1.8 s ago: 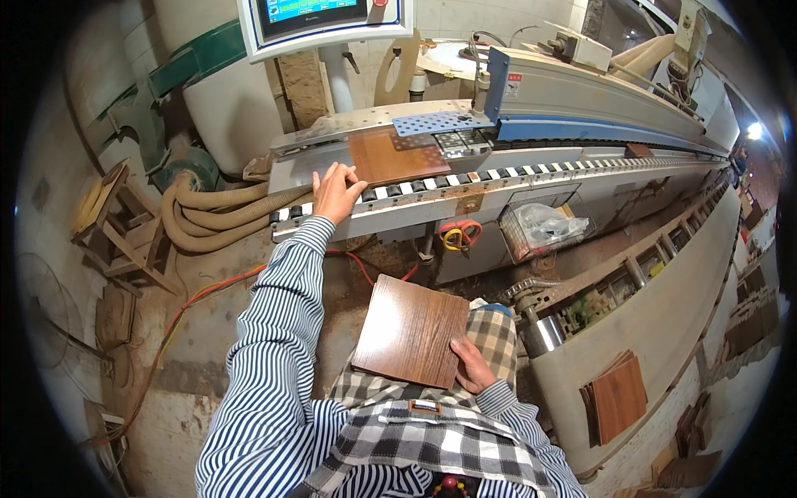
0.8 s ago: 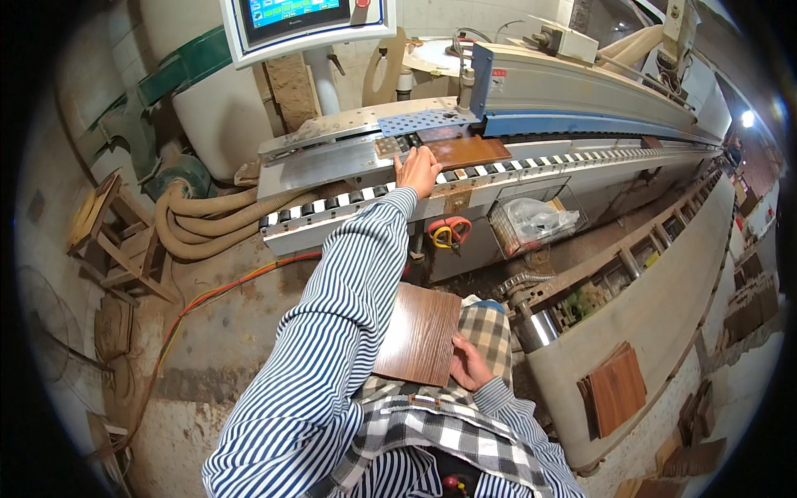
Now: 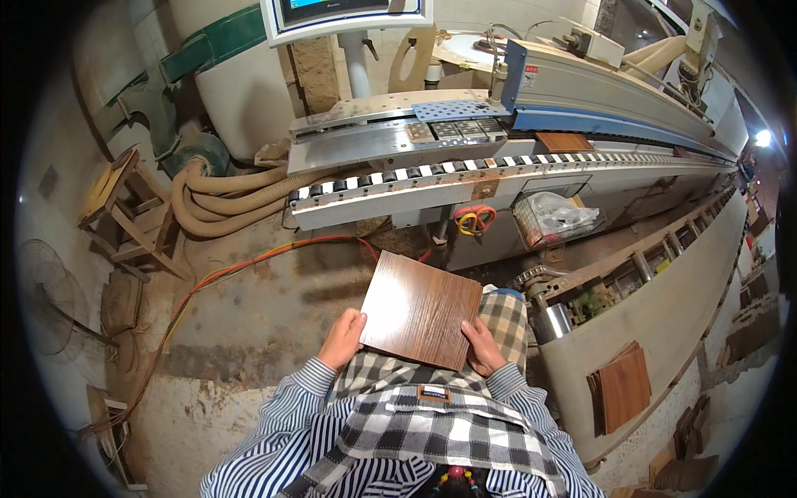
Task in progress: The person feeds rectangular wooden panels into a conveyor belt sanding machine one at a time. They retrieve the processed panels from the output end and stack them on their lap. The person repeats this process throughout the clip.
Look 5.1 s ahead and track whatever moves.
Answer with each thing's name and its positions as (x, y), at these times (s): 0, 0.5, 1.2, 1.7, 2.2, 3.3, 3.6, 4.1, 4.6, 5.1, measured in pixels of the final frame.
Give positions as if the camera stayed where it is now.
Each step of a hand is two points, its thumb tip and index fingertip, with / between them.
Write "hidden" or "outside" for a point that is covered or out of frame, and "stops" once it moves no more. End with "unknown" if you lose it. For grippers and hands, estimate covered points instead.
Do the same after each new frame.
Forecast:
brown wooden panel: (420, 310) (383, 203) (392, 138) (392, 143) (403, 136) (546, 139) stops
brown wooden panel: hidden hidden hidden hidden hidden hidden (418, 312) (418, 313) (372, 182) (384, 134)
left hand: (363, 316)/(363, 325) (337, 214)/(342, 214) (359, 171)/(347, 158) (347, 172)/(342, 160) (366, 169)/(361, 158) (437, 208)/(438, 195) (357, 313)/(361, 319) (368, 315)/(364, 311) (339, 189)/(331, 185) (361, 173)/(349, 160)

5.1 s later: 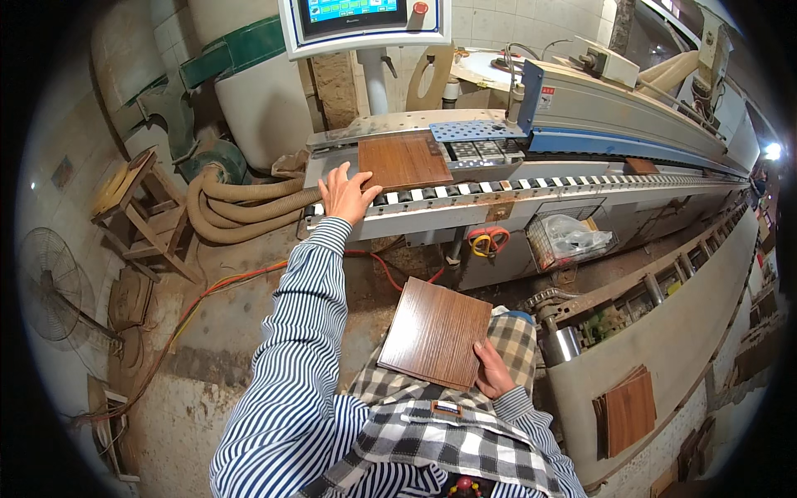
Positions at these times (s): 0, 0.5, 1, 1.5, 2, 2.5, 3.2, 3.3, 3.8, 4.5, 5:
brown wooden panel: (402, 161) (409, 159) (448, 157) (526, 155) (626, 176) stops
brown wooden panel: hidden hidden hidden hidden hidden (432, 332) (418, 250) (411, 215) (417, 169) (422, 159) (444, 158)
left hand: (378, 191)/(367, 177) (373, 191)/(364, 173) (375, 189)/(368, 172) (439, 181)/(430, 163) (476, 187)/(475, 160) (369, 345)/(369, 345) (358, 264)/(365, 269) (361, 234)/(367, 232) (390, 195)/(373, 186) (386, 189)/(380, 175) (404, 185)/(397, 172)

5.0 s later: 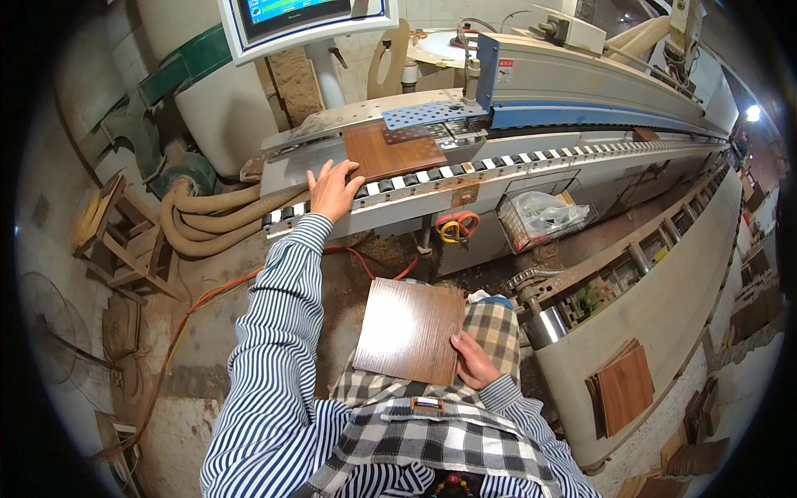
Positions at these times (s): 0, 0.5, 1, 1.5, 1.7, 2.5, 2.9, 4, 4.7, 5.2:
brown wooden panel: (392, 148) (445, 142) (552, 141) (552, 141) (552, 141) (552, 141) (552, 141) (552, 141) hidden hidden
brown wooden panel: hidden hidden hidden (399, 339) (394, 341) (337, 203) (339, 166) (409, 144) (591, 143) (591, 143)
left hand: (360, 179)/(353, 166) (419, 165)/(407, 155) (424, 208)/(425, 195) (353, 339)/(350, 341) (352, 338)/(349, 336) (348, 209)/(329, 185) (349, 182)/(332, 172) (377, 174)/(367, 159) (431, 172)/(426, 150) (351, 339)/(355, 345)

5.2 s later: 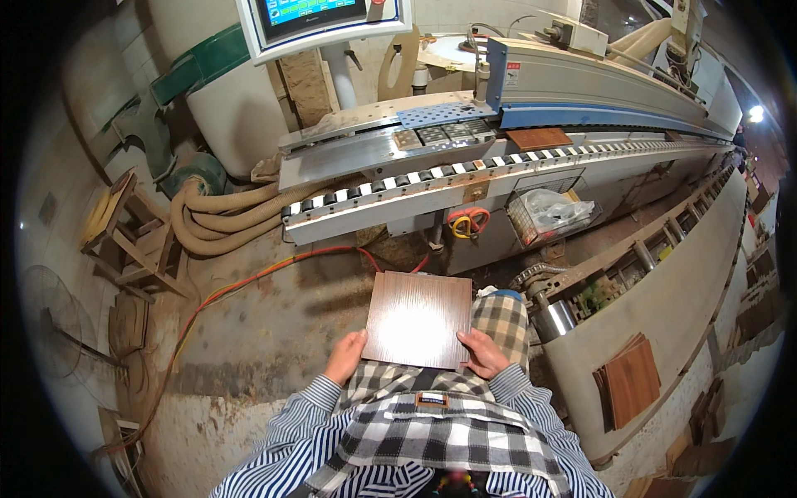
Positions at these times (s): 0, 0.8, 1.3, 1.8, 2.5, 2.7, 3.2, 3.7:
brown wooden panel: (418, 319) (373, 194) (375, 154) (380, 149) (408, 145) (429, 143) (476, 139) (527, 139)
stack of brown wooden panels: (418, 321) (425, 315) (426, 316) (426, 316) (425, 317) (425, 317) (432, 318) (431, 306)
left hand: (364, 331)/(368, 337) (339, 218)/(333, 210) (355, 185)/(339, 175) (353, 183)/(339, 181) (374, 176)/(362, 174) (397, 170)/(384, 168) (447, 161)/(439, 152) (406, 223)/(409, 211)

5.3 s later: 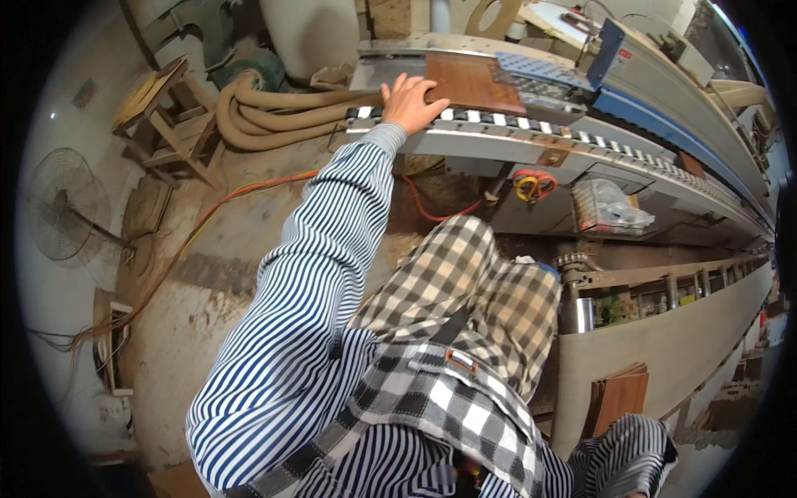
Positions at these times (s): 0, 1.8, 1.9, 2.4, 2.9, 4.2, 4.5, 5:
stack of brown wooden panels: (471, 82) (557, 101) (576, 109) (728, 183) stops
stack of brown wooden panels: (619, 398) (619, 398) (619, 398) (619, 398) (612, 399) (456, 270) (454, 268) (460, 283)
brown wooden panel: hidden hidden hidden hidden hidden hidden (525, 283) (514, 170)
left hand: (443, 104)/(428, 84) (525, 113)/(513, 97) (541, 116)/(529, 99) (592, 305)/(591, 303) (556, 387)/(546, 391) (419, 244)/(421, 247) (400, 254)/(394, 254) (380, 174)/(387, 176)
right hand: outside outside (591, 492)/(606, 492) (645, 416)/(651, 416) (628, 399)/(625, 407) (503, 280)/(494, 269) (494, 279)/(487, 276) (489, 298)/(498, 278)

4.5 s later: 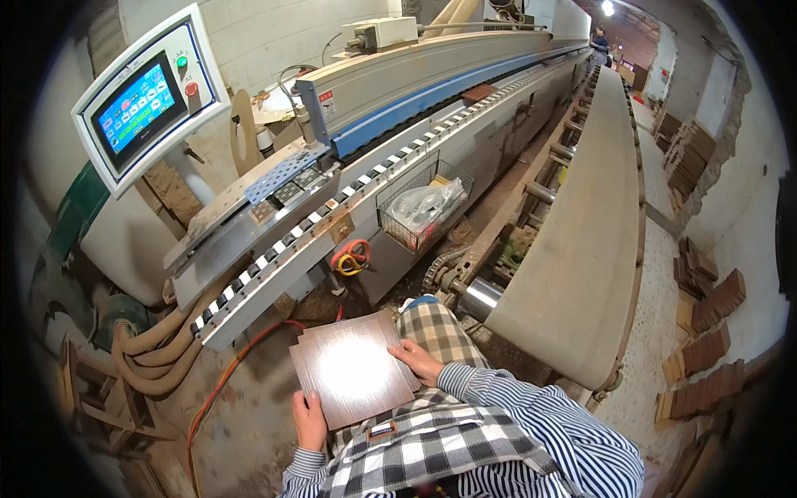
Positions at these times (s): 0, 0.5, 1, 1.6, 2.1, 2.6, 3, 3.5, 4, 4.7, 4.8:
brown wooden panel: (354, 366) (246, 339) (190, 285) (229, 232) (294, 191) (310, 174) stops
brown wooden panel: hidden hidden hidden hidden hidden hidden (348, 364) (283, 293) (268, 234) (262, 222) (261, 222)
left hand: (312, 393)/(311, 394) (245, 355)/(252, 351) (247, 295)/(224, 282) (262, 250)/(247, 250) (306, 212)/(298, 204) (297, 353)/(290, 343) (311, 398)/(314, 404) (249, 332)/(256, 327) (255, 276)/(239, 270) (249, 262)/(238, 260) (248, 264)/(238, 260)
right hand: (388, 347)/(387, 347) (396, 363)/(396, 339) (398, 364)/(398, 342) (398, 364)/(400, 344) (399, 359)/(396, 345) (402, 355)/(392, 345) (395, 358)/(393, 350) stops

